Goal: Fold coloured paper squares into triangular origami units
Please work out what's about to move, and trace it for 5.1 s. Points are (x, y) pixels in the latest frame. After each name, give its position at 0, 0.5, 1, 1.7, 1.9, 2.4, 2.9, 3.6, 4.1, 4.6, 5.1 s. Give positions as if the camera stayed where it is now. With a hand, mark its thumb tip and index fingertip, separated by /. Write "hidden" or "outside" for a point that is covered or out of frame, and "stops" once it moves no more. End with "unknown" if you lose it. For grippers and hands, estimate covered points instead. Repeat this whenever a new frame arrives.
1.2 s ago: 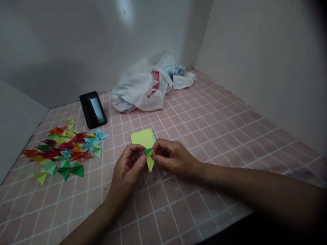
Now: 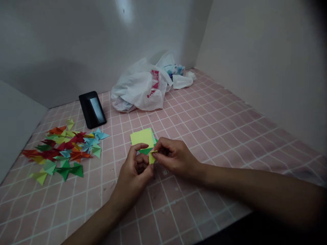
small folded yellow origami paper: (152, 158) (150, 155) (151, 153) (151, 158) (154, 158) (151, 157) (149, 158) (145, 157) (146, 157) (148, 155) (149, 156)
left hand: (155, 163)/(148, 148) (147, 157)/(143, 147) (140, 150)/(140, 145) (149, 157)/(151, 150) (153, 160)/(151, 152) (148, 161)/(151, 162) (145, 158)/(144, 155) (147, 156)/(147, 157) (146, 153)/(146, 156) (145, 153)/(142, 146) (149, 159)/(145, 159)
right hand: (154, 154)/(157, 157) (154, 155)/(159, 158) (151, 153)/(155, 154) (149, 153)/(153, 156) (149, 154)/(154, 154) (150, 155)/(154, 152) (151, 159)/(156, 158) (151, 158)/(151, 158) (150, 160)/(152, 162) (152, 158)/(153, 159) (152, 161)/(153, 160)

